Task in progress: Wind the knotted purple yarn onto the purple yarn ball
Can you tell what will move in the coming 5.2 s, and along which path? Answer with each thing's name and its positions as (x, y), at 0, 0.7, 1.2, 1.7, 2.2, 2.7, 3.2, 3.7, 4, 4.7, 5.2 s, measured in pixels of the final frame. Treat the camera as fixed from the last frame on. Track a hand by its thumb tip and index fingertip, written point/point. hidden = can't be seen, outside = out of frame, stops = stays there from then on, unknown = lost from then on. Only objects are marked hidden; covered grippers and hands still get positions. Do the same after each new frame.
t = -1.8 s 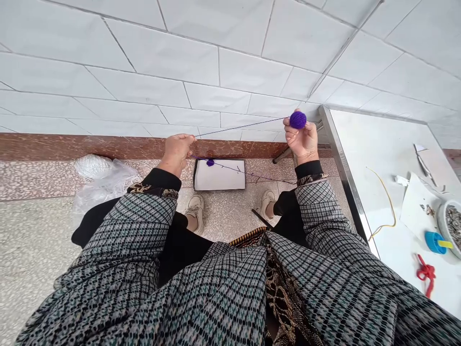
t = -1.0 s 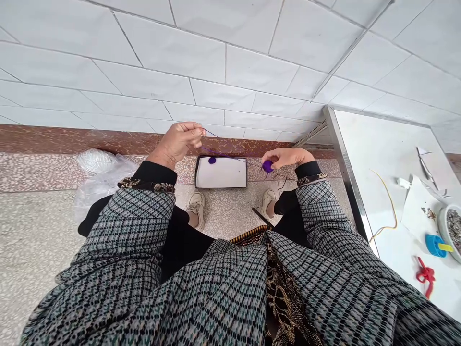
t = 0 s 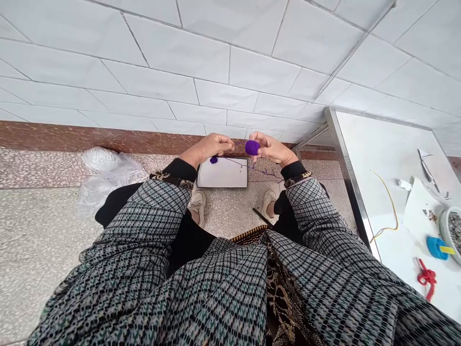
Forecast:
purple yarn ball: (252, 147) (247, 153) (248, 154) (271, 122) (284, 122) (271, 129) (259, 143) (247, 162) (273, 123) (292, 126) (284, 149)
knotted purple yarn strand: (236, 154) (237, 155) (238, 159) (243, 146) (238, 137) (241, 158) (233, 158) (236, 163) (243, 142) (232, 161) (221, 166)
left hand: (234, 148)/(233, 150) (238, 145)/(235, 148) (241, 153)/(238, 154) (239, 152)/(238, 154) (230, 144)/(229, 143) (235, 163)/(234, 165) (233, 150)/(232, 151) (237, 157)/(236, 159) (236, 151)/(236, 151) (219, 172)/(215, 168) (210, 146)/(209, 146)
right hand: (253, 154)/(251, 142) (249, 158)/(245, 147) (248, 157)/(249, 148) (273, 119)/(264, 115) (290, 119)/(272, 114) (267, 131)/(269, 125) (263, 146)/(254, 137) (251, 166)/(244, 158) (273, 125)/(263, 120) (286, 126)/(290, 125) (286, 150)/(275, 143)

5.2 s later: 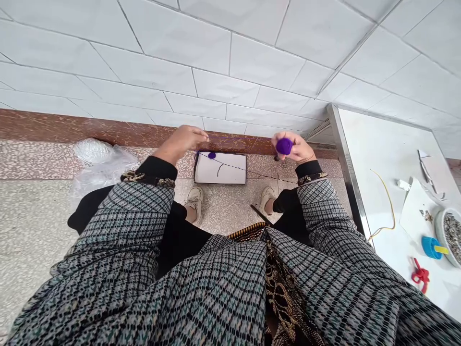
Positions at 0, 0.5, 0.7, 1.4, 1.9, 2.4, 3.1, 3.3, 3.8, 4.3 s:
purple yarn ball: (285, 146) (260, 154) (260, 147) (223, 153) (273, 99) (256, 168) (249, 164) (262, 156) (280, 110) (251, 169)
knotted purple yarn strand: (220, 161) (230, 157) (228, 161) (209, 158) (236, 146) (229, 165) (234, 164) (236, 154) (233, 143) (229, 166)
left hand: (208, 141)/(208, 141) (224, 148)/(225, 151) (220, 147)/(219, 148) (207, 155)/(205, 158) (230, 159)/(229, 161) (219, 155)/(218, 158) (225, 157)/(224, 161) (227, 155)/(228, 158) (219, 157)/(217, 161) (215, 153)/(212, 156)
right hand: (287, 148)/(275, 139) (264, 158)/(259, 151) (263, 153)/(252, 142) (227, 158)/(215, 148) (274, 89)/(268, 101) (258, 171)/(251, 162) (253, 167)/(247, 161) (261, 155)/(249, 148) (276, 103)/(271, 111) (255, 171)/(247, 166)

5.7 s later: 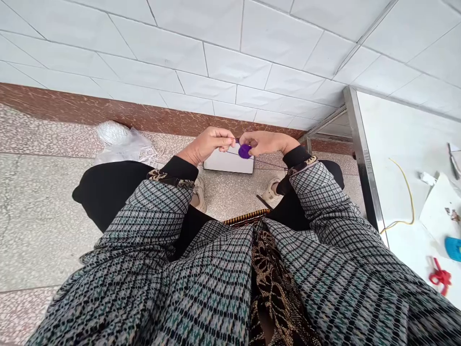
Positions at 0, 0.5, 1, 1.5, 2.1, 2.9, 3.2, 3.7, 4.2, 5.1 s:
purple yarn ball: (245, 151) (292, 86) (252, 144) (249, 114) (261, 101) (273, 98) (314, 80) (340, 82) (308, 89) (252, 140)
knotted purple yarn strand: (236, 147) (240, 118) (231, 142) (241, 147) (240, 134) (238, 127) (238, 127) (251, 151) (247, 157) (245, 158)
left hand: (235, 145)/(233, 148) (227, 136)/(225, 138) (216, 133)/(212, 137) (239, 156)/(238, 159) (237, 143)/(235, 148) (232, 141)/(226, 146) (223, 141)/(222, 141) (206, 180)/(207, 180) (226, 176)/(222, 175) (242, 147)/(240, 154)
right hand: (248, 152)/(243, 143) (288, 79)/(283, 92) (258, 148)/(251, 142) (244, 122)/(248, 114) (256, 97)/(256, 104) (275, 103)/(264, 98) (320, 75)/(311, 84) (337, 74)/(332, 79) (313, 80)/(310, 92) (252, 143)/(251, 135)

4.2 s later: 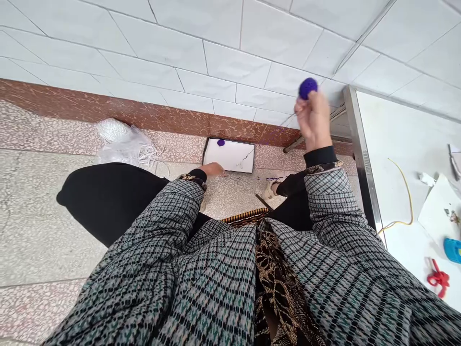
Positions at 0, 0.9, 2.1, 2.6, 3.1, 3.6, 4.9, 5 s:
purple yarn ball: (308, 88) (251, 139) (275, 108) (259, 127) (247, 155) (279, 78) (243, 159) (246, 158)
knotted purple yarn strand: (247, 157) (244, 156) (256, 142) (238, 136) (234, 151) (234, 120) (227, 161) (226, 159)
left hand: (226, 175)/(221, 174) (241, 146)/(240, 153) (247, 159)/(240, 165) (235, 137)/(233, 146) (236, 141)/(232, 149) (225, 136)/(224, 143) (231, 152)/(230, 158) (229, 147)/(230, 151)
right hand: (313, 79)/(310, 91) (251, 142)/(250, 134) (267, 109)/(274, 108) (263, 130)/(253, 120) (249, 157)/(241, 146) (287, 65)/(276, 79) (248, 161)/(239, 153) (252, 164)/(240, 154)

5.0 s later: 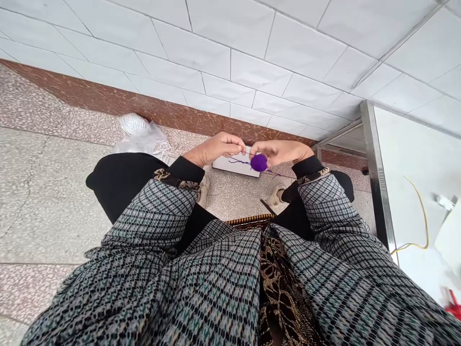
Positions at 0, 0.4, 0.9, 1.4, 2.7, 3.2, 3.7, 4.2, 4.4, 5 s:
purple yarn ball: (259, 162) (282, 114) (266, 149) (297, 109) (273, 133) (277, 110) (287, 118) (301, 103) (270, 138) (261, 130)
knotted purple yarn strand: (238, 161) (250, 136) (246, 160) (258, 150) (246, 169) (251, 157) (251, 134) (254, 152) (247, 165) (253, 158)
left hand: (243, 151)/(243, 154) (246, 147)/(244, 151) (243, 147)/(240, 152) (248, 164)/(246, 166) (243, 155)/(245, 157) (252, 160)/(247, 165) (245, 143)/(241, 147) (250, 161)/(246, 164) (246, 160)/(243, 164) (254, 163)/(251, 167)
right hand: (264, 169)/(253, 158) (276, 110)/(271, 108) (268, 156)/(256, 144) (294, 100)/(292, 108) (270, 136)/(272, 129) (268, 116)/(269, 112) (287, 121)/(272, 114) (293, 102)/(292, 102) (269, 143)/(268, 133) (257, 138)/(257, 129)

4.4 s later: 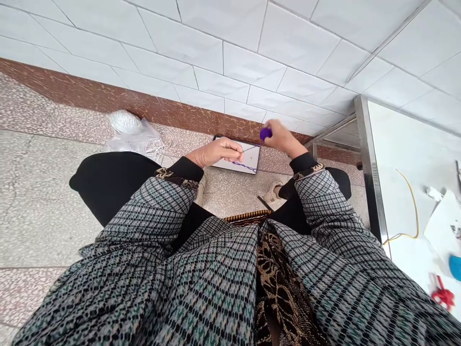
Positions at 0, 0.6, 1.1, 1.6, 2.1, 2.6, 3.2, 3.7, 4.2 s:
purple yarn ball: (266, 134) (256, 126) (290, 129) (286, 112) (289, 113) (300, 116) (279, 143) (256, 156) (265, 113)
knotted purple yarn strand: (243, 161) (248, 154) (245, 137) (241, 142) (244, 144) (254, 153) (237, 131) (244, 158) (248, 148)
left hand: (242, 157)/(238, 160) (249, 159)/(246, 163) (237, 144)/(235, 147) (221, 158)/(220, 162) (220, 164)/(221, 161) (240, 171)/(242, 176) (222, 133)/(222, 138) (241, 161)/(240, 167) (249, 156)/(246, 162)
right hand: (265, 139)/(264, 129) (252, 134)/(252, 124) (297, 133)/(274, 120) (292, 114)/(271, 104) (290, 107)/(280, 105) (293, 122)/(293, 115) (283, 149)/(267, 140) (261, 159)/(253, 153) (256, 118)/(257, 113)

